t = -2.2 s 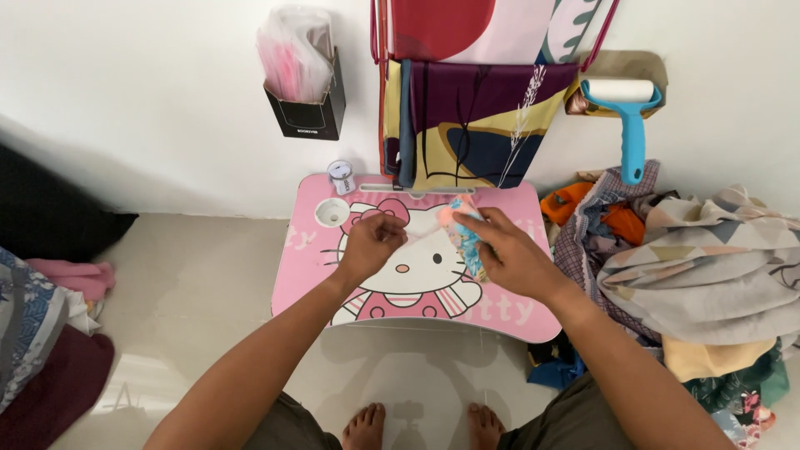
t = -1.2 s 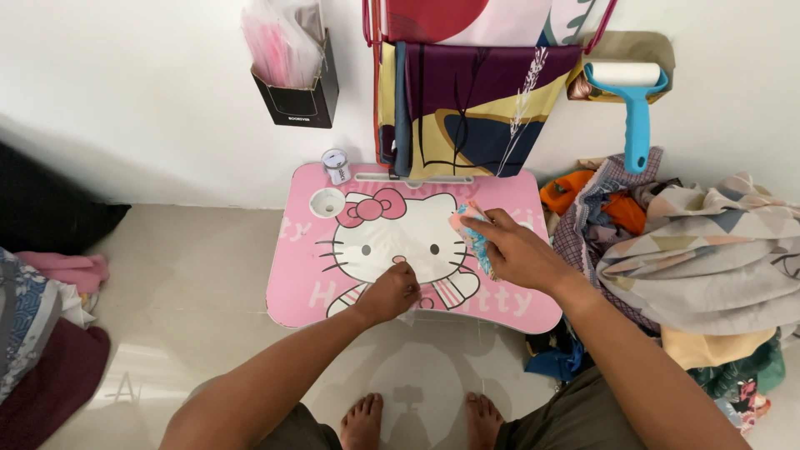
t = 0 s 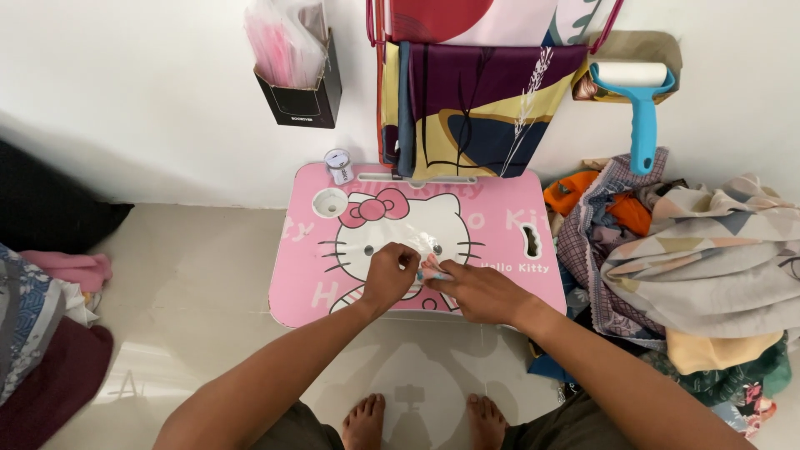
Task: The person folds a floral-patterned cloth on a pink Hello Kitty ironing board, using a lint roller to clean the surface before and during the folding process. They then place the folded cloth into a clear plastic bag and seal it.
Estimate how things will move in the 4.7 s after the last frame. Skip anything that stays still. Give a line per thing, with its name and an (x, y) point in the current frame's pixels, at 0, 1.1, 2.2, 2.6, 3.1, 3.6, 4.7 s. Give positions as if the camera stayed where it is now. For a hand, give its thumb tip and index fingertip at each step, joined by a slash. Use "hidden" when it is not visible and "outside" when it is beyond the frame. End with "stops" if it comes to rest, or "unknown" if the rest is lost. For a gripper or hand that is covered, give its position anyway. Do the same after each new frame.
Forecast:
folded peach floral cloth: (432, 270) (460, 234) (453, 229) (446, 214) (443, 199) (449, 193) (435, 190)
clear plastic bag: (412, 243) (419, 189) (418, 177) (413, 170) (403, 152) (432, 175) (431, 184)
left hand: (416, 258)/(415, 259) (408, 212)/(363, 234) (442, 201)/(441, 200) (443, 195)/(431, 185) (424, 195)/(430, 182) (391, 173)/(417, 171) (424, 176)/(428, 181)
right hand: (460, 293)/(428, 284) (490, 250)/(459, 214) (472, 237)/(502, 167) (463, 236)/(509, 171) (459, 233)/(534, 164) (474, 230)/(559, 155) (446, 240)/(529, 173)

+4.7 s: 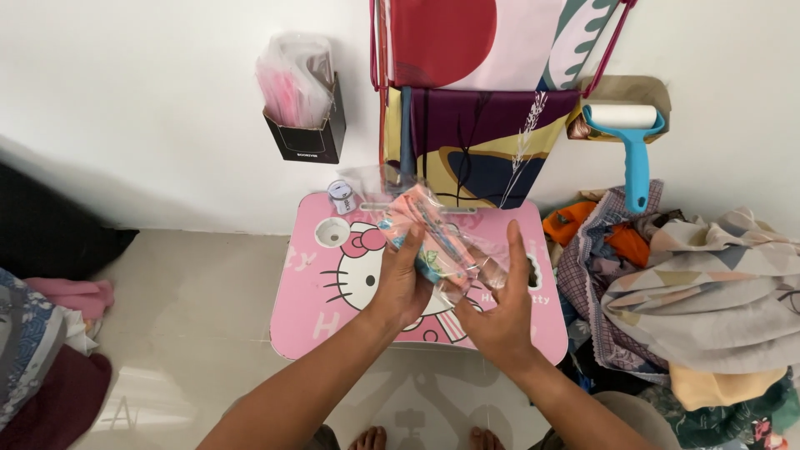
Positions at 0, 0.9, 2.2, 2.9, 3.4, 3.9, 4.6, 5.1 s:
folded peach floral cloth: (431, 238) (430, 232) (410, 233) (416, 241) (417, 244) (419, 245) (427, 246) (432, 246)
clear plastic bag: (428, 231) (444, 237) (427, 251) (434, 261) (440, 263) (445, 261) stops
white hijabku label card: hidden hidden hidden hidden (430, 239) (432, 233) (448, 236) (457, 237)
left hand: (420, 223)/(425, 226) (398, 215)/(432, 201) (367, 211)/(407, 201) (379, 219)/(417, 214) (380, 225)/(422, 214) (394, 233)/(428, 227) (401, 234)/(436, 238) (404, 232)/(435, 231)
right hand: (443, 287)/(521, 224) (461, 276)/(529, 223) (479, 319)/(462, 280) (443, 316)/(423, 275) (452, 289)/(445, 253) (457, 291)/(439, 241) (446, 280)/(432, 244) (445, 289)/(443, 250)

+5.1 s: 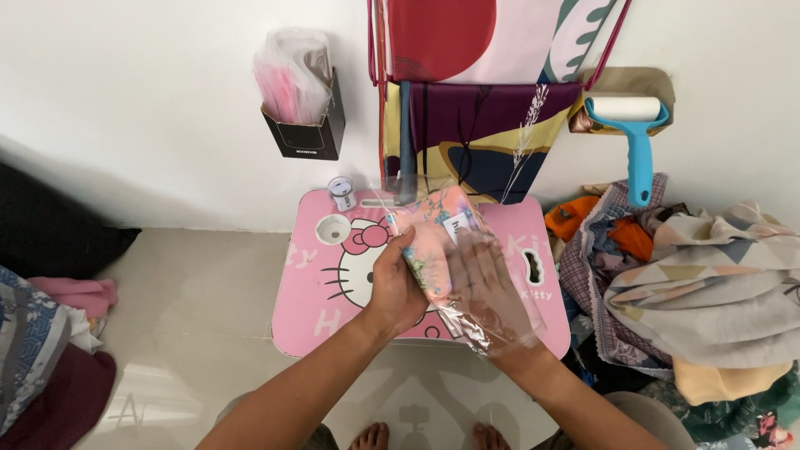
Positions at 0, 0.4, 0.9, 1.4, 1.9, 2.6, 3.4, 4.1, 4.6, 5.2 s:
folded peach floral cloth: (434, 243) (434, 243) (431, 242) (429, 242) (434, 239) (434, 241) (431, 240) (432, 235) (453, 214) (452, 209)
clear plastic bag: (451, 262) (452, 263) (451, 264) (448, 261) (450, 259) (452, 262) (452, 261) (454, 260) (467, 241) (468, 237)
white hijabku label card: (459, 233) (459, 231) (461, 227) (455, 233) (446, 231) (437, 245) (435, 242) (433, 237) (458, 236) (458, 225)
left hand: (405, 229)/(436, 227) (405, 230)/(435, 225) (403, 230)/(434, 222) (401, 228)/(430, 223) (399, 226)/(429, 222) (419, 235)/(433, 238) (412, 237)/(434, 235) (410, 235)/(432, 232) (453, 264)/(458, 232) (454, 253)/(462, 210)
right hand: (447, 285)/(445, 246) (453, 285)/(447, 247) (454, 279)/(450, 244) (451, 273)/(443, 246) (456, 281)/(445, 242) (457, 280)/(443, 238) (454, 300)/(452, 249) (451, 286)/(440, 241) (453, 272)/(455, 225) (436, 281)/(452, 225)

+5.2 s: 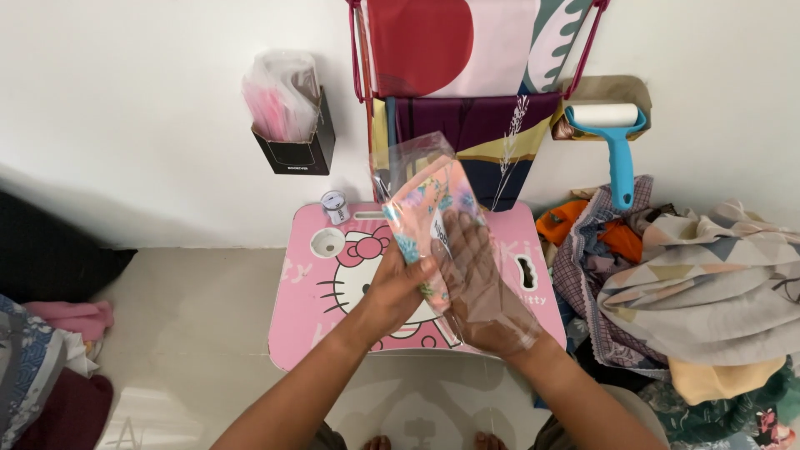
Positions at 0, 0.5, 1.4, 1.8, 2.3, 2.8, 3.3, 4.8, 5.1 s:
folded peach floral cloth: (432, 219) (427, 219) (417, 242) (417, 245) (420, 232) (418, 233) (424, 237) (420, 249) (422, 253)
clear plastic bag: (450, 245) (444, 246) (443, 267) (442, 270) (443, 256) (443, 261) (454, 275) (450, 283) (452, 287)
white hijabku label card: (440, 234) (431, 231) (424, 242) (431, 244) (439, 245) (434, 243) (438, 246) (429, 257) (435, 261)
left hand: (435, 262)/(442, 220) (425, 253)/(437, 223) (386, 230)/(417, 224) (390, 239)/(422, 225) (324, 250)/(426, 232) (352, 260)/(423, 272) (372, 236)/(424, 260) (386, 237)/(416, 232) (388, 238)/(419, 233)
right hand: (422, 290)/(434, 235) (419, 270)/(423, 220) (452, 272)/(425, 229) (449, 270)/(433, 227) (452, 270)/(421, 230) (435, 275)/(414, 238) (435, 279)/(411, 251) (433, 300)/(432, 239) (439, 283)/(441, 233)

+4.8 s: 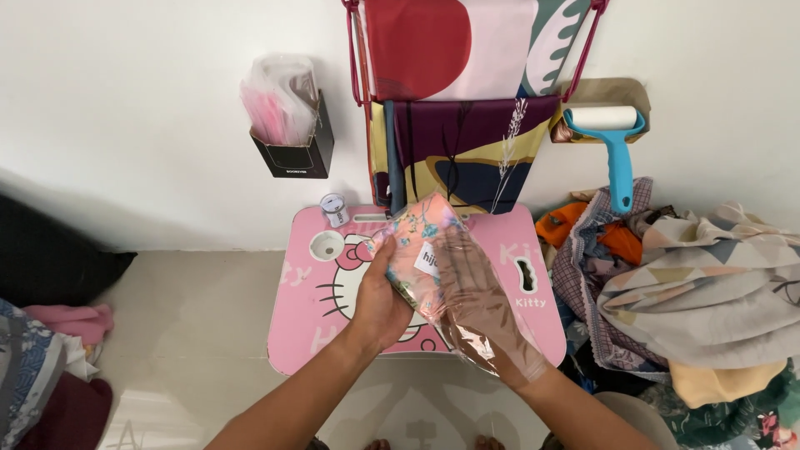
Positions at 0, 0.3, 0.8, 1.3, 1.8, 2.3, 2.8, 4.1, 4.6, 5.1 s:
folded peach floral cloth: (421, 252) (423, 257) (423, 257) (417, 255) (418, 255) (423, 257) (419, 254) (394, 238) (400, 223) (427, 220)
clear plastic bag: (451, 286) (453, 291) (449, 290) (445, 285) (446, 285) (450, 286) (446, 282) (428, 259) (434, 239) (464, 216)
white hijabku label card: (430, 260) (436, 264) (426, 262) (420, 262) (421, 259) (425, 255) (426, 249) (386, 225) (390, 213) (415, 216)
left hand: (387, 240)/(417, 235) (389, 241)/(420, 236) (379, 238)/(412, 234) (373, 239)/(402, 234) (375, 240)/(401, 236) (382, 243)/(409, 239) (375, 237)/(405, 232) (375, 248)/(384, 238) (389, 240)/(400, 225) (338, 227)/(391, 219)
right hand: (434, 303)/(433, 242) (441, 286)/(442, 236) (444, 286)/(434, 242) (438, 319)/(430, 289) (436, 313)/(428, 279) (438, 321)/(430, 263) (437, 298)/(437, 252) (537, 335)/(510, 334) (425, 282)/(394, 275) (473, 245)/(465, 243)

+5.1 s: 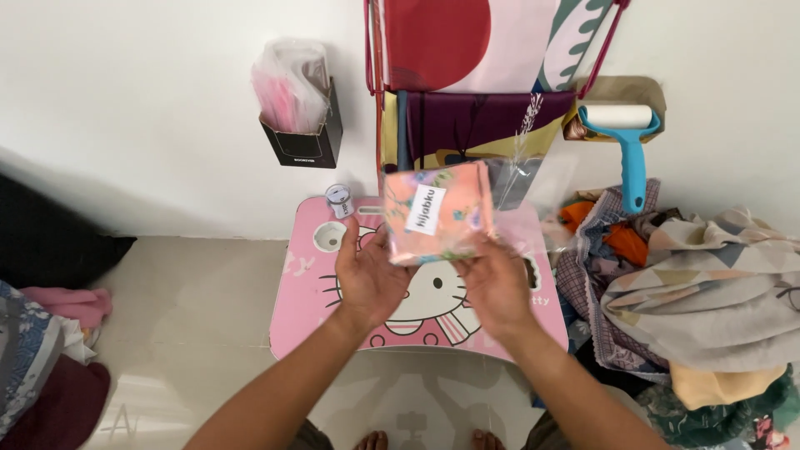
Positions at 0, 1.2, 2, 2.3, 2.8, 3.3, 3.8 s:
folded peach floral cloth: (438, 212) (452, 258) (446, 270) (445, 270) (448, 275) (447, 274) (450, 268)
clear plastic bag: (475, 210) (480, 228) (460, 224) (460, 225) (458, 229) (453, 232) (455, 224)
white hijabku label card: (425, 209) (442, 271) (440, 287) (440, 286) (444, 292) (448, 291) (446, 283)
left hand: (348, 217)/(401, 211) (425, 252)/(419, 231) (426, 243)/(425, 226) (423, 240)/(423, 241) (421, 234)/(421, 229) (407, 216)/(408, 202) (418, 239)/(417, 230)
right hand: (482, 240)/(474, 237) (494, 241)/(504, 256) (487, 247)/(479, 238) (491, 242)/(480, 230) (489, 241)/(484, 234) (485, 242)/(476, 239) (489, 237)/(493, 240)

